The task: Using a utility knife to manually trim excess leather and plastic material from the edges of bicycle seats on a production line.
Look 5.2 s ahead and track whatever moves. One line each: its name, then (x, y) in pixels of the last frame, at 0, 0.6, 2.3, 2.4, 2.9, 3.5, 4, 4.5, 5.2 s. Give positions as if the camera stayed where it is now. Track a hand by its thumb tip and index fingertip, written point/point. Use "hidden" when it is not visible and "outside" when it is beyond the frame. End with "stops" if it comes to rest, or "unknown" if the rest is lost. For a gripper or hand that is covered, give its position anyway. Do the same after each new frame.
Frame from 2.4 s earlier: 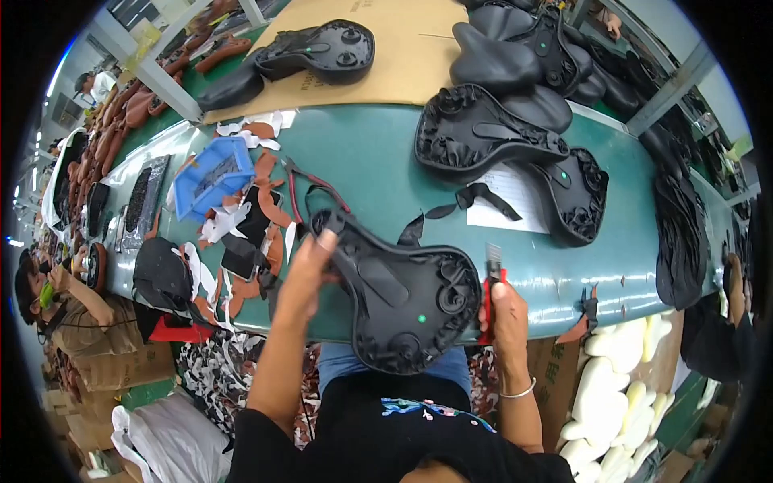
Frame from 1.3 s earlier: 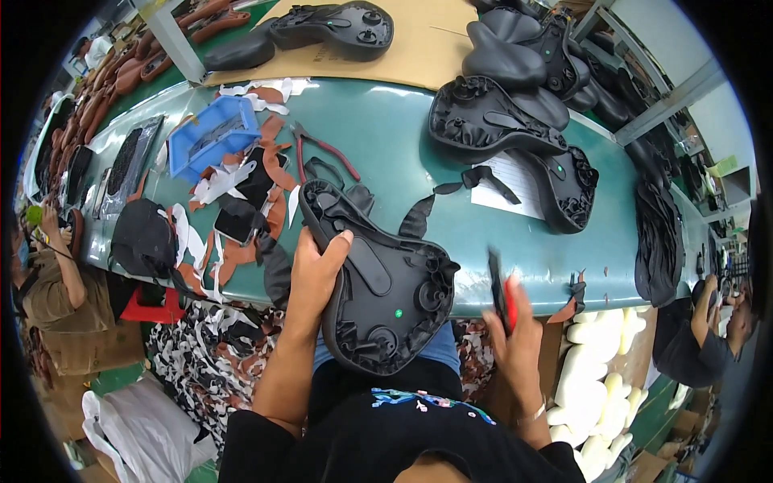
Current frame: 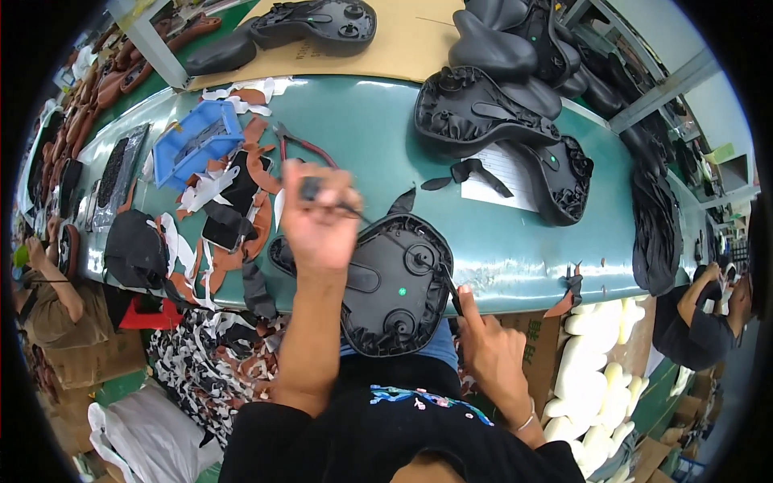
red utility knife: (454, 296) (484, 268) (498, 319) (496, 328) (495, 312) (499, 150) (474, 237) (483, 253) (453, 247)
black bicycle seat with green dot: (384, 284) (401, 271) (425, 313) (436, 309) (408, 293) (395, 26) stops
black bicycle seat: (473, 114) (473, 114) (473, 114) (473, 114) (473, 114) (476, 118) (399, 257) (397, 251) (375, 276)
black leather strip: (338, 203) (353, 199) (404, 141) (326, 149) (402, 226) (379, 216) hidden hidden hidden
left hand: (296, 163)/(312, 187) (312, 168)/(361, 180) (394, 72)/(406, 112) (281, 65)/(297, 101) (407, 227)/(390, 213) (385, 322)/(400, 308) (389, 211)/(393, 210) (406, 193)/(399, 191) (354, 231)/(350, 221)
right hand: (466, 323)/(465, 289) (503, 283)/(487, 255) (510, 343)/(509, 307) (497, 355)/(510, 320) (489, 319)/(488, 308) (469, 145)/(495, 150) (465, 262)/(476, 245) (497, 272)/(470, 245) (433, 276)/(460, 222)

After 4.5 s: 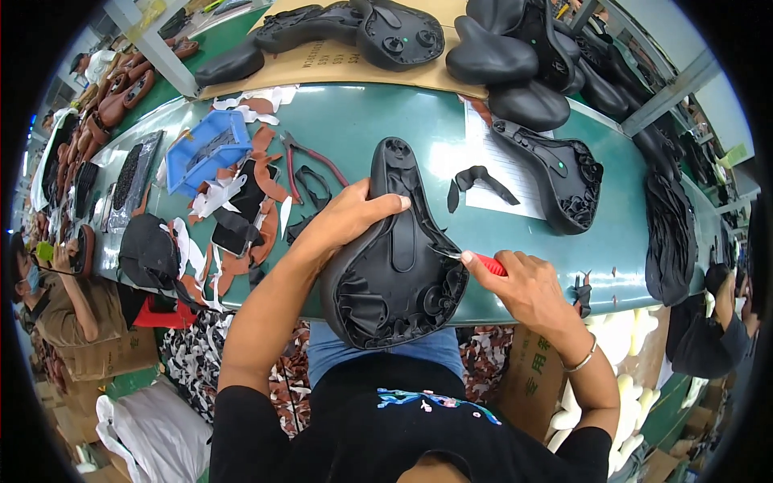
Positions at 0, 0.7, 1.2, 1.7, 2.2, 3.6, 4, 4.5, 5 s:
red utility knife: (483, 262) (452, 256) (498, 272) (491, 280) (493, 290) (476, 290) (476, 290) (460, 278) (472, 303)
black bicycle seat: (396, 260) (373, 283) (371, 288) (376, 285) (378, 283) (381, 283) stops
short black leather strip: hidden hidden hidden hidden hidden hidden hidden (419, 257) (368, 167)
left hand: (405, 202)/(401, 200) (354, 239)/(353, 229) (426, 262)/(411, 251) (409, 270)/(397, 272) (409, 269)/(394, 271) (404, 272)/(397, 269) (403, 272)/(399, 267) (404, 271)/(388, 271) (358, 181)/(365, 180)
right hand: (498, 282)/(470, 254) (433, 285)/(458, 231) (488, 276)/(483, 278) (494, 280)/(477, 283) (495, 277)/(478, 295) (470, 291)/(469, 298) (461, 306)/(480, 278) (466, 302)/(462, 260) (476, 324)/(481, 279)

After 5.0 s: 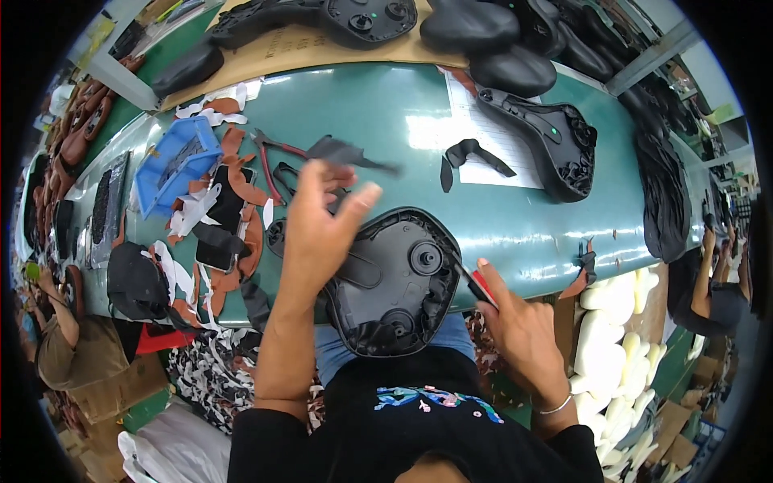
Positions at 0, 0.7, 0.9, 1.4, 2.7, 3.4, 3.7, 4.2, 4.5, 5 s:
red utility knife: (478, 287) (476, 250) (505, 233) (471, 259) (490, 317) (514, 66) (476, 22) (427, 332) (496, 249) (485, 276)
black bicycle seat: (384, 278) (388, 301) (383, 285) (386, 269) (424, 317) outside outside stops
black bicycle seat: (513, 71) (513, 71) (513, 71) (513, 71) (513, 71) (513, 71) (522, 71) (389, 221) (386, 238) (385, 250)
short black leather strip: (348, 155) (359, 135) (359, 135) (359, 135) (359, 135) (359, 135) (381, 140) hidden hidden hidden
black leather strip: hidden hidden hidden (422, 222) (332, 193) (295, 251) (295, 251) hidden hidden hidden
left hand: (342, 174)/(348, 171) (380, 241)/(360, 256) (365, 235)/(348, 246) (438, 246)/(421, 243) (257, 135)/(284, 148) (319, 61)/(327, 69) (412, 200)/(406, 169) (360, 171)/(367, 172) (386, 182)/(379, 175) (374, 210)/(362, 196)
right hand: (485, 308)/(486, 262) (463, 275)/(484, 224) (480, 264)/(493, 226) (485, 281)/(479, 244) (494, 347)/(508, 306) (494, 75)/(499, 69) (462, 17)/(465, 20) (450, 324)/(441, 309) (507, 267)/(489, 234) (499, 300)/(496, 257)

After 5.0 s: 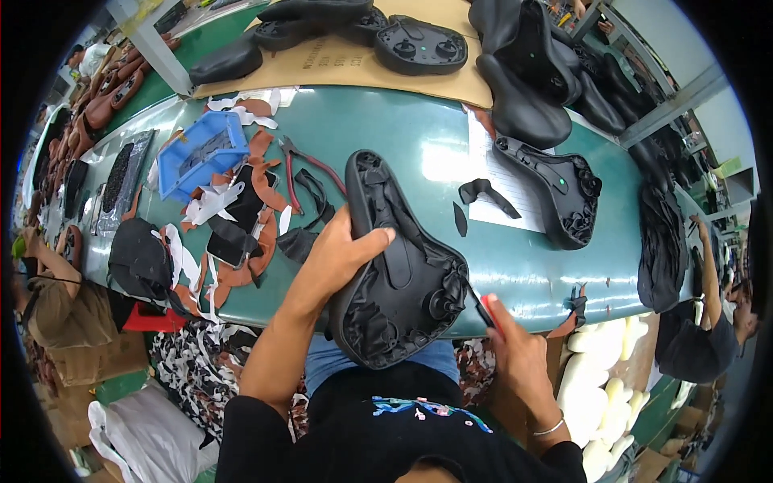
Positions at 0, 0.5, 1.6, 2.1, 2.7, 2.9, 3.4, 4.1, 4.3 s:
red utility knife: (483, 309) (486, 232) (464, 302) (469, 288) (498, 311) (503, 310) (491, 367) (505, 233) (534, 280)
black bicycle seat: (394, 272) (388, 303) (388, 280) (394, 246) (414, 308) (424, 323) (457, 335) (436, 295) (436, 295)
long black leather strip: hidden hidden (390, 219) (417, 174) (276, 235) (420, 260) (433, 155) hidden hidden
left hand: (391, 233)/(381, 218) (391, 276)/(372, 249) (378, 176)/(367, 213) (411, 178)/(409, 169) (302, 226)/(331, 227) (399, 264)/(409, 248) (404, 128)/(421, 119) (418, 384)/(395, 377) (489, 394)/(462, 381)
right hand: (493, 333)/(496, 292) (459, 259)/(474, 231) (473, 328)/(478, 292) (481, 304)/(486, 269) (525, 333)/(508, 299) (522, 330)/(512, 294) (485, 387)/(503, 358) (496, 249)/(506, 226) (526, 297)/(538, 271)

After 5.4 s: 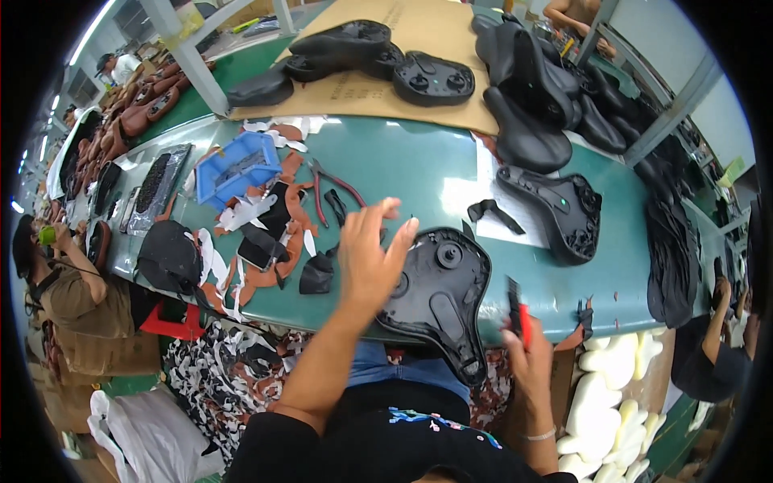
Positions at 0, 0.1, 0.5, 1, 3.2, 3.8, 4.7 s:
red utility knife: (519, 316) (490, 293) (606, 203) (522, 280) (480, 305) (478, 287) (501, 308)
black bicycle seat: (435, 292) (428, 294) (406, 48) (409, 42) stops
black bicycle seat with green dot: (562, 213) (562, 213) (562, 213) (467, 247) (410, 306) (421, 330) (421, 331)
long black leather strip: hidden hidden hidden hidden hidden (391, 280) (435, 269)
left hand: (413, 218)/(397, 215) (411, 244)/(390, 239) (407, 111)/(396, 120) (443, 201)/(439, 202) (456, 272)/(459, 248) (382, 256)/(411, 279) (441, 231)/(441, 255)
right hand: (509, 333)/(514, 317) (483, 306)/(488, 287) (595, 208)/(607, 214) (504, 293)/(516, 286) (492, 328)/(492, 293) (494, 291)/(470, 277) (512, 319)/(495, 292)

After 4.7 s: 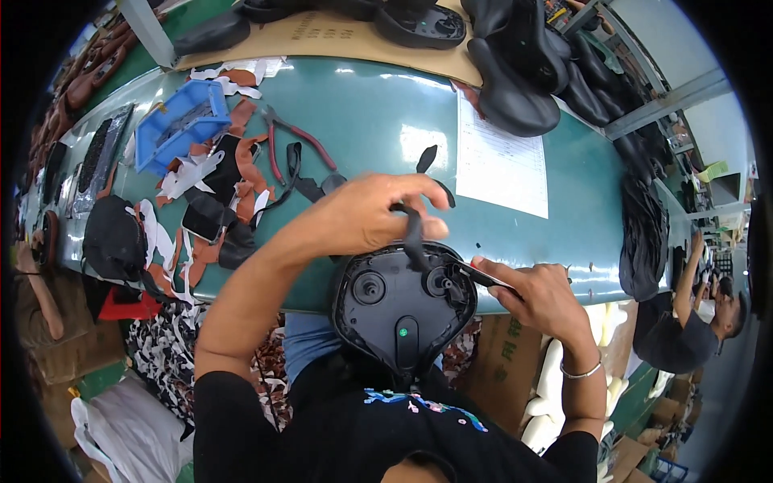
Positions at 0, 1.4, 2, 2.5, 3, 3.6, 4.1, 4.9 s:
red utility knife: (488, 279) (486, 309) (464, 311) (566, 207) (508, 208) (346, 283) (301, 235) (299, 231)
black bicycle seat with green dot: (405, 308) (406, 306) (420, 254) (385, 258) (289, 35) stops
long black leather strip: (413, 232) (329, 199) stops
left hand: (434, 194)/(429, 221) (337, 334)/(329, 302) (414, 306)/(382, 265) (360, 290)/(330, 254) (362, 92)/(364, 91) (323, 212)/(356, 243) (281, 192)/(309, 207) (225, 174)/(240, 173)
right hand: (499, 291)/(482, 261) (496, 332)/(498, 291) (458, 334)/(478, 299) (548, 217)/(569, 201) (527, 205)/(508, 200) (362, 279)/(340, 273) (394, 247)/(393, 258) (273, 148)/(274, 131)

